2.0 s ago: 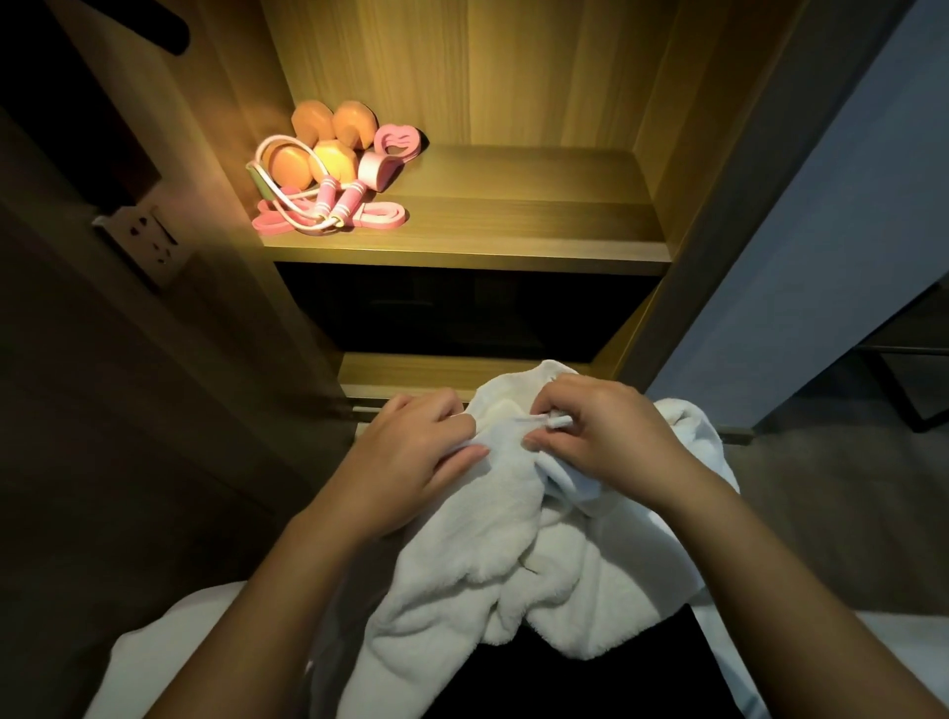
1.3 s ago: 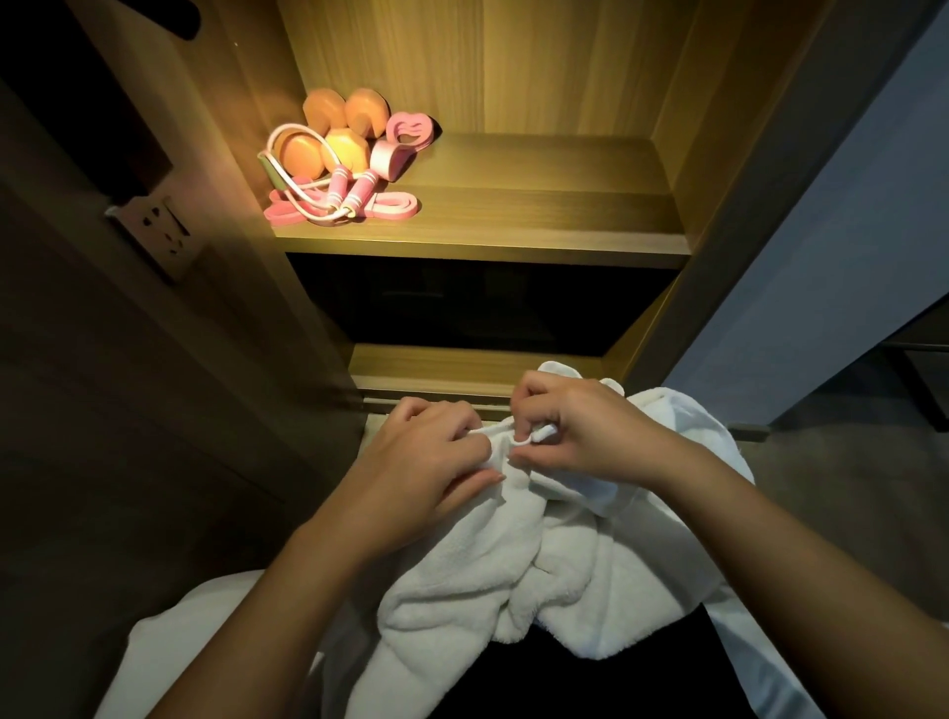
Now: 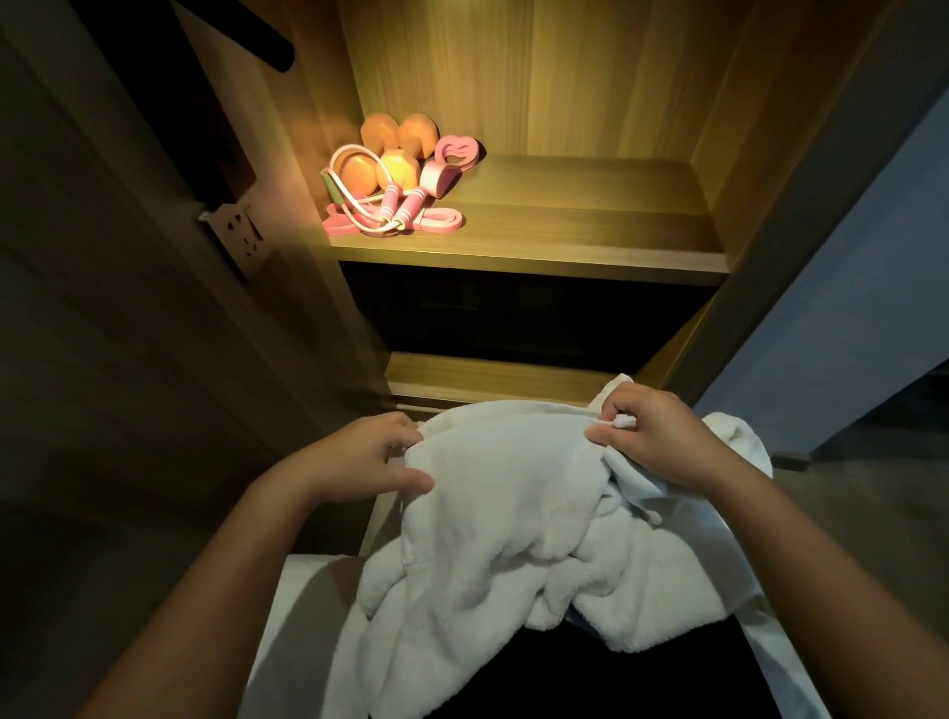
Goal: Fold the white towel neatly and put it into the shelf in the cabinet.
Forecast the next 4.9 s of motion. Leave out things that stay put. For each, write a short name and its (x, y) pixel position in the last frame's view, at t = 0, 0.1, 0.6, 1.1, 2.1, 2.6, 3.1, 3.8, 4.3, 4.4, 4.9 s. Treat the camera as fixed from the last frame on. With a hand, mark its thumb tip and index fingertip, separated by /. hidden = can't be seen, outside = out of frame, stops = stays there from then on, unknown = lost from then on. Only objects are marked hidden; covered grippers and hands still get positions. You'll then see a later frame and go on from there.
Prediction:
white towel: (541, 541) (540, 539) (540, 536) (538, 526) (547, 520) (551, 465) (539, 266) (559, 256) (592, 380) (597, 373) (585, 324)
left hand: (432, 479)/(435, 470) (428, 465)/(432, 461) (408, 471)/(399, 471) (378, 390)/(372, 387) (401, 400)/(400, 398) (330, 218)/(330, 213) outside outside (651, 63)/(640, 28) (703, 112)/(700, 74) outside/(566, 63)
right hand: (584, 429)/(600, 436) (583, 428)/(600, 436) (585, 428)/(597, 433) (589, 422)/(600, 430) (725, 451)/(715, 458) (835, 295)/(859, 308) outside outside outside outside/(703, 2) (681, 283)/(665, 270)

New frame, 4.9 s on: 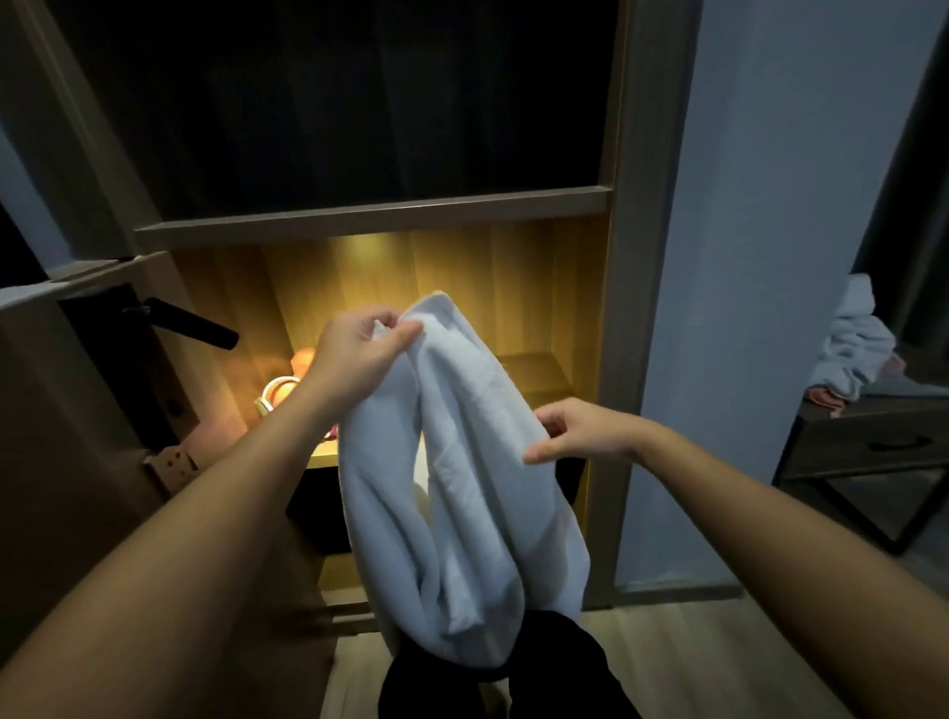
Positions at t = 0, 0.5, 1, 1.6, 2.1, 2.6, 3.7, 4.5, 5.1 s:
white towel: (457, 497) (435, 481) (397, 454) (366, 431) (342, 413) (355, 446) (400, 497) (418, 492) (442, 513)
left hand: (418, 319)/(409, 346) (326, 291)/(332, 314) (361, 268)/(362, 292) unknown
right hand: (519, 455)/(513, 446) (618, 563)/(616, 553) (613, 576)/(610, 579) (529, 527)/(522, 497) (450, 555)/(452, 551) (511, 595)/(515, 584) (629, 582)/(631, 575) (633, 535)/(635, 545) (469, 375)/(451, 380)

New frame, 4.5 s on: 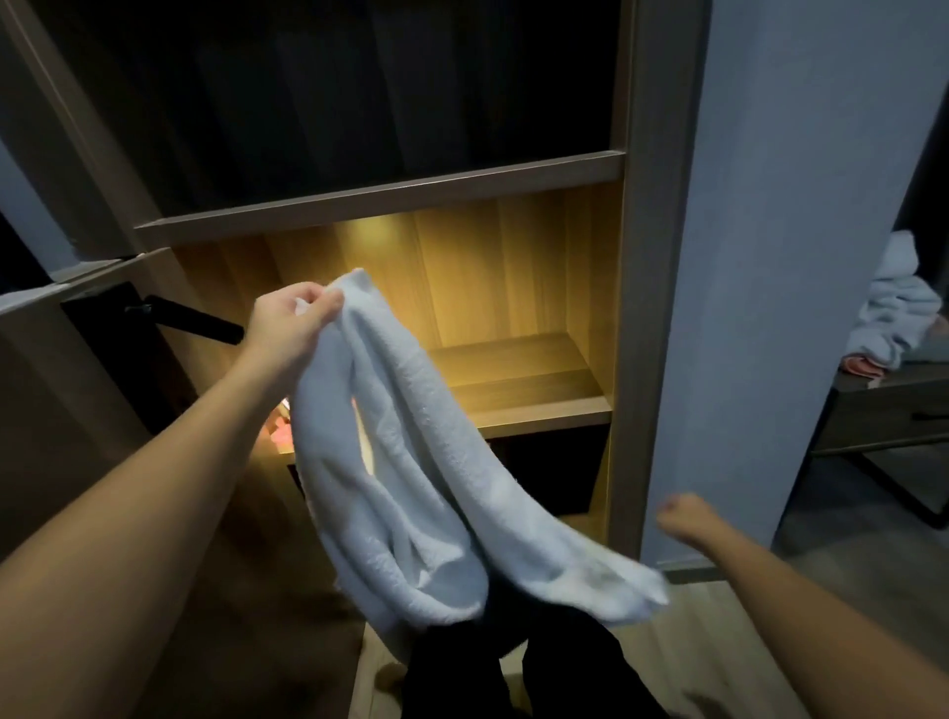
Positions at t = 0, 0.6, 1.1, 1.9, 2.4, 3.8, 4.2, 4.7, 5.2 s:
white towel: (430, 482) (454, 505) (446, 501) (472, 469) (479, 497) (502, 506) (481, 520) (469, 477) (467, 475)
left hand: (339, 289)/(344, 314) (461, 334)/(453, 358) (426, 247)/(421, 277) (436, 376)/(424, 381) (367, 522)/(359, 519) (444, 360)/(464, 353) (465, 374)/(452, 381) (211, 386)/(198, 392) (177, 350)/(183, 349)
right hand: (657, 517)/(660, 527) (476, 359)/(458, 365) (460, 376)/(445, 381) (471, 309)/(484, 330) (548, 292)/(547, 299) (472, 399)/(482, 409) (484, 410)/(489, 418) (721, 304)/(723, 323) (701, 271)/(689, 268)

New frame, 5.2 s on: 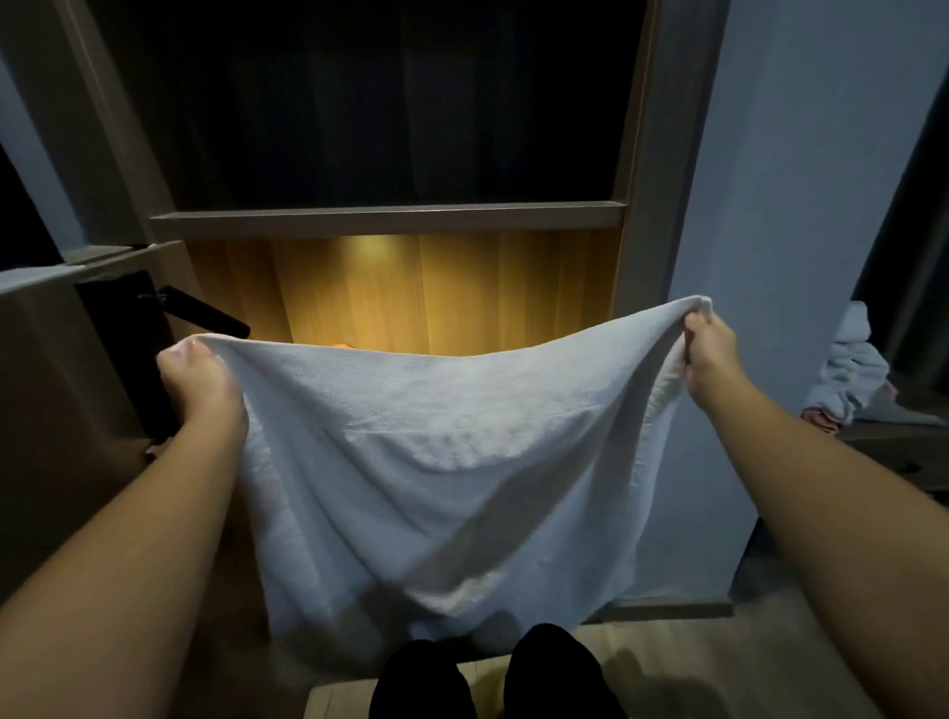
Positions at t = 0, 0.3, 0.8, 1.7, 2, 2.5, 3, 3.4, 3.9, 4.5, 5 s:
white towel: (460, 489) (471, 502) (507, 595) (509, 683) (499, 697) (500, 701) (501, 710) stops
left hand: (187, 341)/(190, 341) (171, 323)/(190, 356) (426, 343)/(484, 389) (483, 536)/(487, 528) (475, 561)/(481, 546) (465, 588)/(476, 577) (476, 584)/(481, 575) (472, 582)/(478, 576) (480, 579)/(486, 573) (487, 588)/(491, 582) (484, 590)/(491, 586)
right hand: (688, 318)/(677, 314) (704, 296)/(696, 301) (484, 387)/(468, 399) (487, 556)/(491, 545) (483, 579)/(486, 565) (479, 583)/(492, 561) (478, 589)/(485, 575) (486, 567)/(480, 594) (481, 588)/(493, 565) (493, 589)/(494, 584) (497, 591)/(500, 584)

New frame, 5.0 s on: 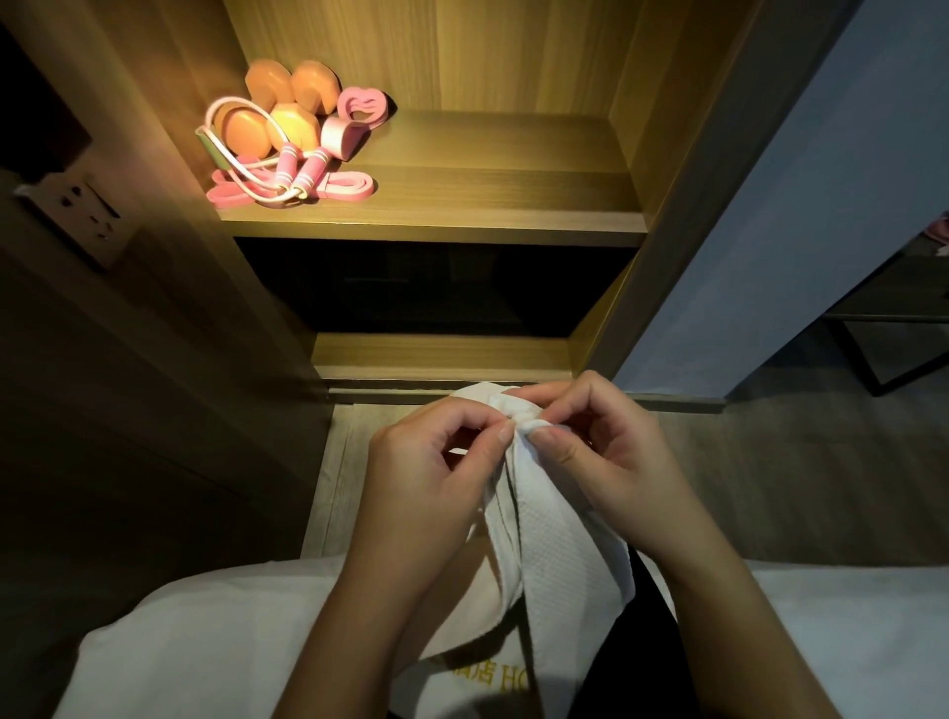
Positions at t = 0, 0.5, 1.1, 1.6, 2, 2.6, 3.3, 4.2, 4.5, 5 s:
white towel: (534, 571) (536, 572) (539, 577) (536, 547) (542, 533) (545, 488) (594, 273) (592, 292) (583, 294) (590, 303)
left hand: (514, 429)/(523, 424) (512, 429)/(523, 411) (517, 435)/(506, 420) (462, 488)/(450, 463) (498, 648)/(495, 642) (465, 532)/(464, 523) (419, 201)/(422, 206) (429, 239)/(412, 254) (419, 246)/(428, 231) (409, 258)/(399, 237)
right hand: (528, 427)/(534, 420) (537, 429)/(540, 419) (526, 441)/(515, 412) (583, 369)/(573, 371) (562, 383)/(555, 382) (601, 337)/(596, 339) outside outside outside/(707, 13) (738, 12)/(708, 35)

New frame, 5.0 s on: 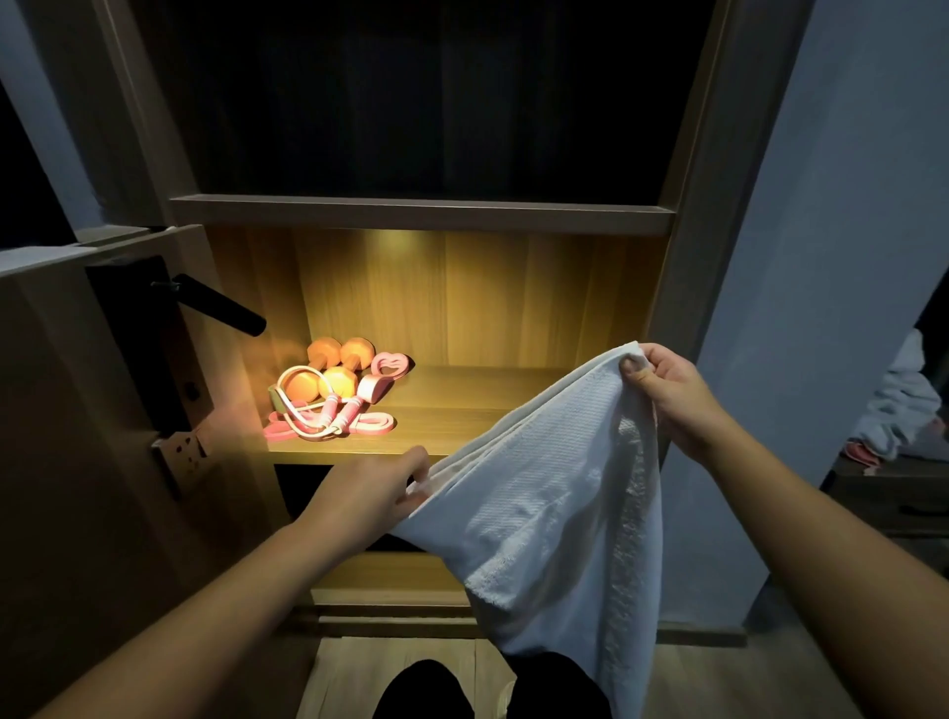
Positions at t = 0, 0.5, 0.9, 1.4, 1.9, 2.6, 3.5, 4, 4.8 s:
white towel: (560, 526) (556, 526) (552, 521) (563, 489) (585, 482) (583, 488) (542, 444) (503, 446) (559, 438)
left hand: (424, 490)/(418, 475) (424, 498)/(421, 487) (417, 466)/(405, 471) (410, 421)/(411, 416) (513, 418)/(520, 410) (487, 417)/(494, 416) (433, 268)/(430, 270) (438, 281)/(432, 286) (468, 353)/(452, 355)
right hand: (616, 357)/(608, 359) (607, 365)/(599, 367) (621, 367)/(613, 371) (641, 304)/(636, 308) (681, 272)/(677, 284) (664, 277)/(660, 293) (678, 235)/(674, 248) (585, 258)/(583, 262) (629, 229)/(628, 242)

